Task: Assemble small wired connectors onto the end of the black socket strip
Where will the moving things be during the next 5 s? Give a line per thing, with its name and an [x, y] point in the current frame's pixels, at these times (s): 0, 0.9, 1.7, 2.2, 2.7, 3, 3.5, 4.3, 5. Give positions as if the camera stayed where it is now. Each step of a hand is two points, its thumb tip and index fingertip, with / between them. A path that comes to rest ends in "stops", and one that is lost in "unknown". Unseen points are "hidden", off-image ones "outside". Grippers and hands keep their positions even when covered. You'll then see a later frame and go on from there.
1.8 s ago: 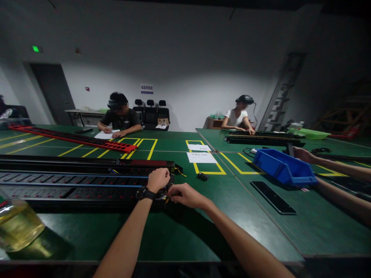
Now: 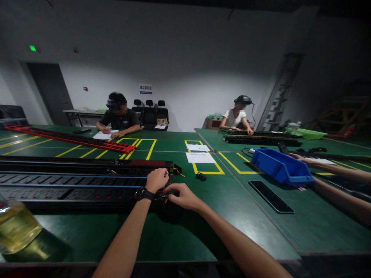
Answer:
gray square metal plate: hidden hidden hidden [211, 167] [210, 174] [211, 175] [208, 175] [209, 178] [209, 178]
right hand: [170, 198]/[162, 196] [207, 166]/[205, 172] [178, 180]/[182, 184] [215, 161]/[215, 166] [209, 172]/[211, 170] [208, 173]/[210, 174] [206, 180]/[212, 175] [175, 181]/[175, 180] [168, 180]/[168, 182]

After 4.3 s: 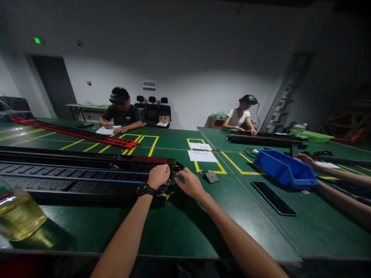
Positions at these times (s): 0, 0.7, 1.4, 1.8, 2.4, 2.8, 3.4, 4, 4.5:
right hand: [177, 178]/[176, 177] [170, 177]/[169, 178] [167, 178]/[167, 181] [201, 160]/[199, 165] [224, 168]/[222, 174] [225, 176]/[226, 180] [222, 169]/[222, 176] [219, 168]/[219, 177] [218, 169]/[218, 177]

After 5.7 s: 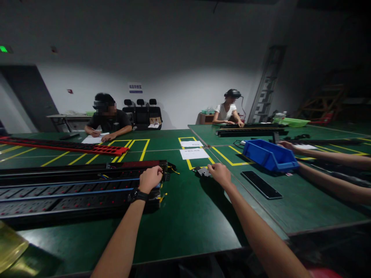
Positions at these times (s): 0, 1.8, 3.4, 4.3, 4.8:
left hand: [159, 173]/[162, 171] [157, 169]/[157, 171] [169, 171]/[169, 172] [165, 171]/[165, 174] [165, 171]/[162, 176]

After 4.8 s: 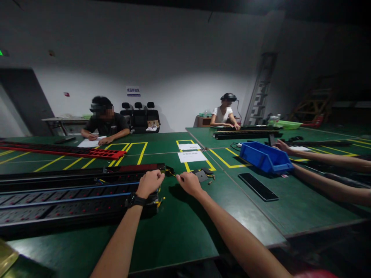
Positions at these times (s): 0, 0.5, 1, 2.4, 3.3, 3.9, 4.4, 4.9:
black plastic end cap: [169, 169] [171, 169] hidden [180, 168] stops
short yellow-green wire: hidden hidden hidden hidden [208, 177] [166, 186] [162, 193] [159, 198]
left hand: [163, 174]/[160, 180] [163, 175]/[159, 181] [163, 175]/[160, 181] [163, 176]/[161, 181] [162, 176]/[160, 182] [165, 187]/[165, 188] [161, 192]/[161, 194] [156, 196]/[156, 198]
right hand: [178, 175]/[181, 182] [176, 167]/[177, 169] unknown

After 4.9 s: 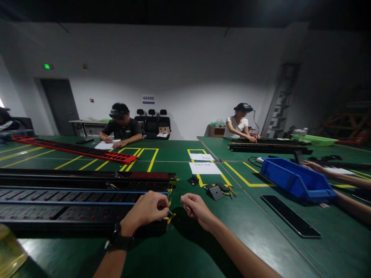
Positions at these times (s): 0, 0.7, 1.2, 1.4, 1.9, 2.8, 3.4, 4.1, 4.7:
left hand: [167, 209]/[167, 212] [167, 211]/[169, 217] [169, 213]/[170, 219] [170, 212]/[170, 217] [169, 217]/[169, 218] [170, 217]/[170, 215] [171, 220]/[172, 219] [170, 217]/[171, 216] [170, 216]/[171, 216]
right hand: [179, 197]/[184, 203] [174, 219]/[175, 218] [173, 214]/[174, 217] [173, 214]/[174, 216] [178, 208]/[174, 210] [182, 209]/[183, 218] stops

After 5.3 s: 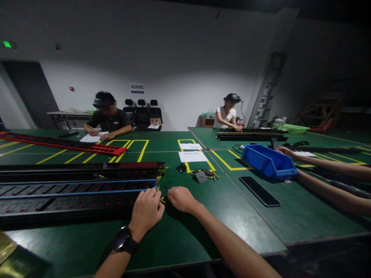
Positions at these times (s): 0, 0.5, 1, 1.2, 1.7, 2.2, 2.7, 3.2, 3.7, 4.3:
black plastic end cap: [181, 168] [181, 168] [181, 168] [180, 170] [178, 177] [174, 186] [172, 195] [171, 197] [166, 200] [162, 201]
left hand: [157, 200]/[159, 200] [157, 200]/[159, 201] [157, 201]/[159, 201] [157, 201]/[158, 201] [158, 201]/[159, 201] [165, 205]/[160, 201] [163, 204]/[159, 202] [166, 202]/[159, 202] [169, 205]/[159, 202] [162, 203]/[159, 202]
right hand: [170, 195]/[170, 200] [171, 195]/[170, 200] [174, 179]/[172, 175] [181, 169]/[179, 162] [180, 175]/[183, 175] [178, 191]/[171, 188] [174, 201]/[174, 191] [171, 201]/[173, 194] [169, 203]/[169, 198] [166, 200]/[167, 199]

